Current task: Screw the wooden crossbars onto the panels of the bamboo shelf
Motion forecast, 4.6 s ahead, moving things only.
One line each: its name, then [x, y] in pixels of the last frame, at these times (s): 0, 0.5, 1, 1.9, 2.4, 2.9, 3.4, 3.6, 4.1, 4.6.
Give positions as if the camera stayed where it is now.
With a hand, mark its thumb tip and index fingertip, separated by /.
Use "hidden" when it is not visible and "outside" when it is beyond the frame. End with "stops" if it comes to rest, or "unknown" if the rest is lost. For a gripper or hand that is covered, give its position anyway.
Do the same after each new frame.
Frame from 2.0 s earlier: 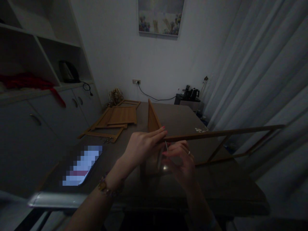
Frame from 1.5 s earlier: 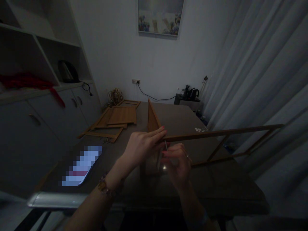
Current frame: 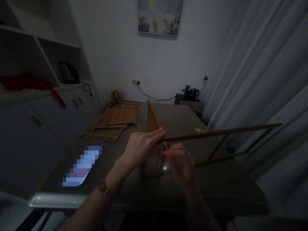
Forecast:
right hand: [168, 156]/[164, 155] [169, 158]/[165, 154] [168, 157]/[166, 153] [169, 155]/[172, 159] [169, 153]/[173, 166] [171, 156]/[171, 160] [169, 159]/[163, 153] [168, 162]/[163, 154] stops

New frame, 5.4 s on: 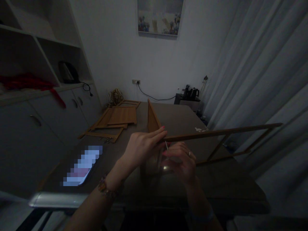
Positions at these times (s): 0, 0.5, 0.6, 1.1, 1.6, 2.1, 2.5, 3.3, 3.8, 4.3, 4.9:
small metal screwdriver: [167, 146] [167, 146] [167, 146] [167, 146] [167, 146] [168, 147] [168, 147] [168, 147] [167, 146] [186, 152] hidden
left hand: [166, 141]/[166, 133] [166, 141]/[167, 132] [166, 141]/[166, 132] [167, 142]/[166, 133] [166, 142]/[166, 134] [166, 142]/[166, 133] [166, 142]/[166, 133] [166, 142]/[166, 133] [166, 142]/[166, 133] [167, 143]/[166, 133] [160, 142]/[161, 127]
right hand: [162, 163]/[164, 157] [160, 160]/[163, 157] [161, 159]/[163, 156] [165, 156]/[163, 156] [167, 152]/[166, 156] [164, 154]/[173, 160] [166, 152]/[173, 162] [171, 150]/[171, 163] [169, 155]/[163, 155] [191, 166]/[184, 165] [178, 139]/[180, 137]

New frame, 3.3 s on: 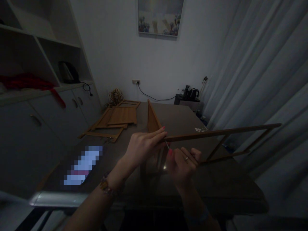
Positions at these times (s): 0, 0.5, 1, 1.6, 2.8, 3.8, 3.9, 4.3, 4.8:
long bamboo ladder frame: [212, 133] [212, 134] [213, 133] [214, 134] [193, 134] [198, 134] stops
small metal screwdriver: [168, 146] [167, 146] [186, 151] hidden hidden hidden hidden hidden hidden
left hand: [166, 142]/[166, 133] [166, 142]/[166, 133] [168, 143]/[166, 133] [160, 142]/[161, 127] [104, 151]/[105, 151] unknown
right hand: [171, 149]/[172, 162] [169, 155]/[163, 154] [191, 165]/[184, 164] [178, 138]/[180, 137] [168, 145]/[172, 151] [158, 158]/[160, 163] [158, 158]/[160, 163] [156, 159]/[158, 163] [152, 158]/[154, 162]

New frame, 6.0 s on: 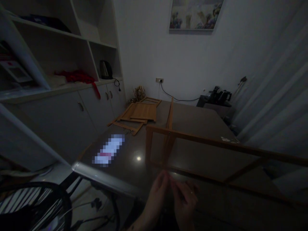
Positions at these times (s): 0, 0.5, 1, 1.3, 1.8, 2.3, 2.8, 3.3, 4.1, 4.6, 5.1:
long bamboo ladder frame: [231, 146] [231, 146] [231, 146] [231, 146] [231, 146] [231, 146] [231, 146] [231, 146] [236, 151] stops
small metal screwdriver: hidden hidden hidden hidden hidden hidden hidden [188, 184] [185, 178] [181, 179] hidden
left hand: [167, 175]/[170, 172] [168, 179]/[172, 181] [171, 186]/[173, 181] [175, 189]/[178, 187] [174, 182]/[173, 189] [174, 180]/[172, 187] [168, 175]/[167, 180] [152, 159]/[139, 145] [160, 162]/[160, 158] [158, 161]/[160, 162] [160, 162]/[163, 164]
right hand: [172, 184]/[170, 181] [177, 183]/[174, 186] [178, 184]/[175, 189] [176, 187]/[172, 183] [177, 182]/[168, 182] [176, 181]/[166, 180] [169, 182]/[167, 179] [178, 171]/[177, 171] [177, 167]/[175, 168] [174, 167]/[173, 170] [170, 182]/[170, 186]

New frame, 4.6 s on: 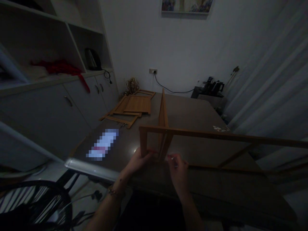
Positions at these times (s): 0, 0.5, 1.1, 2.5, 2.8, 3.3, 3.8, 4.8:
left hand: [154, 152]/[156, 153] [155, 152]/[158, 154] [157, 156]/[160, 157] [157, 159]/[162, 159] [158, 161]/[163, 160] [125, 130]/[163, 120] [178, 108]/[173, 124] [177, 106]/[171, 121]
right hand: [169, 156]/[168, 159] [165, 170]/[165, 173] [161, 170]/[161, 173] [165, 171]/[164, 173] [163, 170]/[163, 172] stops

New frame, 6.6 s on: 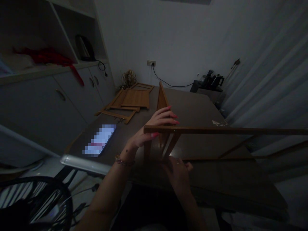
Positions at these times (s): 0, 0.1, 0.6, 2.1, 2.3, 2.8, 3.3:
left hand: [157, 138]/[178, 125] [157, 138]/[178, 125] [156, 139]/[177, 125] [155, 139]/[178, 127] [156, 139]/[179, 127] [157, 142]/[178, 131] [156, 147]/[178, 133]
right hand: [163, 162]/[166, 159] [163, 162]/[166, 159] [163, 161]/[166, 159] [162, 162]/[166, 158] [163, 161]/[166, 158] [164, 164]/[166, 161] [163, 169]/[171, 158]

